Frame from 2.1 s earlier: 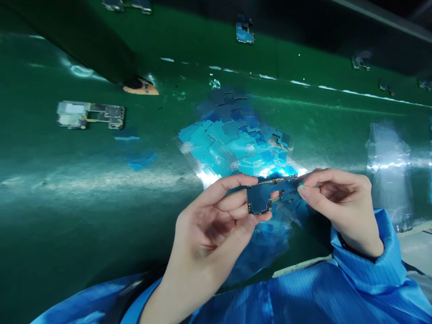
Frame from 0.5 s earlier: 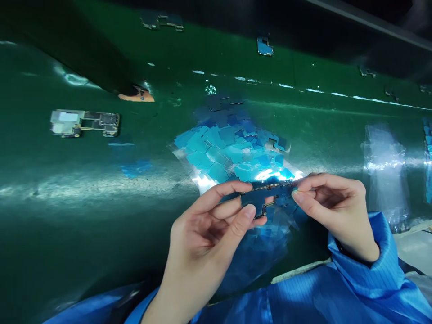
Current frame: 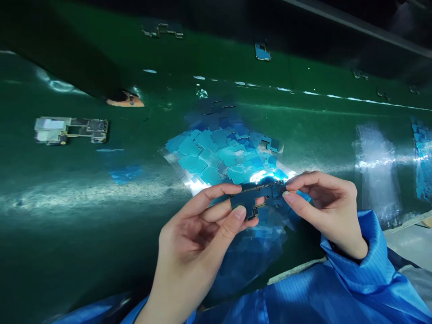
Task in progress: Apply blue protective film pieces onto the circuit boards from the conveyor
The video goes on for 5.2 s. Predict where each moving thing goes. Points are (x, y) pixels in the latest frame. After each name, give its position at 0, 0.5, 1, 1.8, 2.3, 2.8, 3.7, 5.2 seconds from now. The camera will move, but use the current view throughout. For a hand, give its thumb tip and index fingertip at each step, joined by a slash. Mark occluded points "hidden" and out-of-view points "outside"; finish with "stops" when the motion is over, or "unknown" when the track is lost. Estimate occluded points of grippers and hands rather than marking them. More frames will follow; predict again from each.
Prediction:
notched circuit board: (257, 197) (258, 197) (258, 189) (331, 80) stops
blue protective film piece: (254, 197) (255, 196) (256, 188) (331, 80) stops
left hand: (249, 206)/(241, 189) (250, 206)/(241, 188) (248, 200)/(241, 183) (161, 158)/(166, 150) (250, 194)/(252, 196) (254, 202)/(260, 209) (258, 199)/(259, 211) (249, 217)/(244, 243)
right hand: (283, 196)/(287, 192) (287, 186)/(291, 184) (276, 196)/(271, 192) (249, 190)/(244, 146) (257, 198)/(247, 177) (260, 206)/(248, 192) (263, 205)/(265, 194) (268, 209)/(263, 201)

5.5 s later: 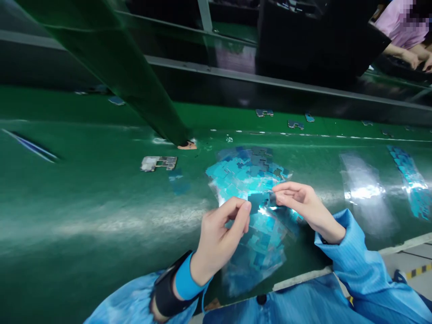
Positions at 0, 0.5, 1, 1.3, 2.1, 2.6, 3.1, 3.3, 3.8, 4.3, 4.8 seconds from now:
notched circuit board: (159, 163) (159, 163) (195, 174) (220, 181) (252, 197) (256, 199) stops
blue protective film piece: (261, 200) (269, 191) (269, 205) (279, 190) (258, 201) stops
left hand: (246, 206)/(245, 225) (219, 181)/(221, 187) unknown
right hand: (277, 197)/(273, 191) (286, 196)/(284, 197) (295, 221)/(290, 225) (295, 196)/(296, 192) (275, 200)/(278, 197) stops

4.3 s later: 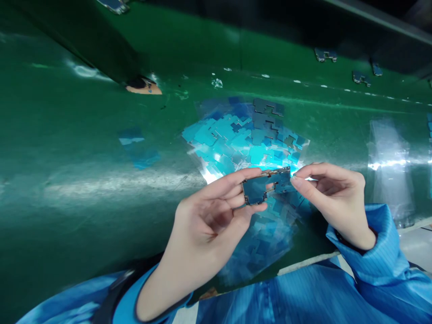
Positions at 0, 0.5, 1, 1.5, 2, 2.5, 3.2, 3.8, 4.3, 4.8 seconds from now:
notched circuit board: (267, 184) (269, 182) (272, 180) (273, 180) (281, 177) hidden hidden hidden hidden hidden
blue protective film piece: (263, 185) (264, 185) (264, 184) (263, 185) (262, 183) (262, 184) (275, 197) hidden hidden hidden
left hand: (264, 206)/(266, 172) (264, 202)/(269, 170) (263, 197)/(266, 170) (261, 197)/(261, 171) (262, 192)/(260, 170) (261, 194)/(258, 171) (275, 211)/(276, 215) (275, 203)/(261, 185) (275, 207)/(265, 183) (271, 204)/(272, 181)
right hand: (292, 181)/(293, 180) (290, 182)/(294, 181) (291, 182)/(293, 180) (290, 181)/(292, 180) (291, 182)/(293, 179) (288, 185)/(292, 168) (287, 185)/(278, 178) (277, 208)/(271, 171) (282, 200)/(275, 173) (282, 196)/(277, 165)

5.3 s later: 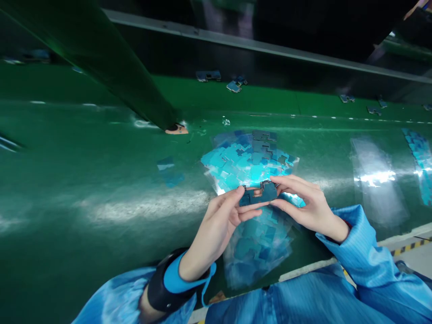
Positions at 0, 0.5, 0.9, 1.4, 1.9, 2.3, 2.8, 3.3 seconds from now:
notched circuit board: (258, 194) (258, 192) (266, 175) (284, 93) (321, 99) stops
blue protective film piece: hidden hidden hidden hidden hidden (257, 192) (301, 169) (271, 207)
left hand: (250, 186)/(258, 190) (263, 194)/(264, 188) (260, 191)/(257, 179) (232, 181)/(234, 174) (245, 183)/(246, 181) (263, 197)/(266, 207) (270, 203)/(276, 207) (260, 203)/(258, 221)
right hand: (274, 202)/(267, 180) (274, 201)/(267, 179) (275, 172)/(275, 162) (281, 107)/(283, 96) (270, 191)/(262, 175) (265, 219)/(256, 188) (304, 158)/(292, 164) (272, 217)/(270, 218)

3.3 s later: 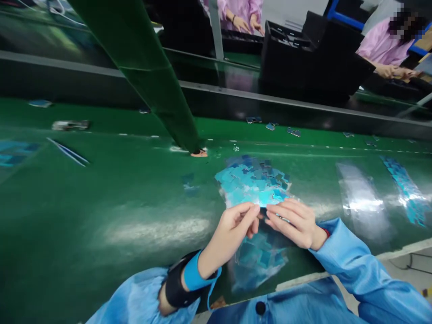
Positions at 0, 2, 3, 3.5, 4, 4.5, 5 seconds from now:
notched circuit board: (71, 125) (104, 105) (262, 185) (265, 195) stops
blue protective film piece: (269, 212) hidden (276, 199) (267, 202) stops
left hand: (260, 206)/(258, 223) (113, 97)/(110, 96) (258, 198)/(259, 189) (260, 212)/(264, 193) stops

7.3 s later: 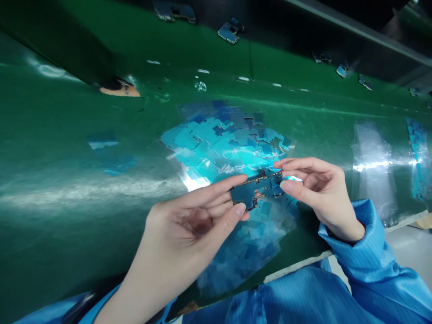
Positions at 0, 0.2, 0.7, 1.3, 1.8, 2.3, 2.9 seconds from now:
notched circuit board: (257, 189) (259, 190) (258, 204) (279, 61) (316, 53) stops
left hand: (245, 205)/(247, 177) (248, 204)/(246, 176) (256, 210)/(257, 181) (204, 166)/(209, 138) (175, 155)/(188, 141) (223, 170)/(229, 167) (250, 187)/(235, 181)
right hand: (280, 190)/(284, 169) (278, 192)/(282, 162) (269, 187)/(268, 179) (293, 56)/(291, 58) (243, 212)/(233, 164) (266, 199)/(256, 176) (256, 229)/(245, 211)

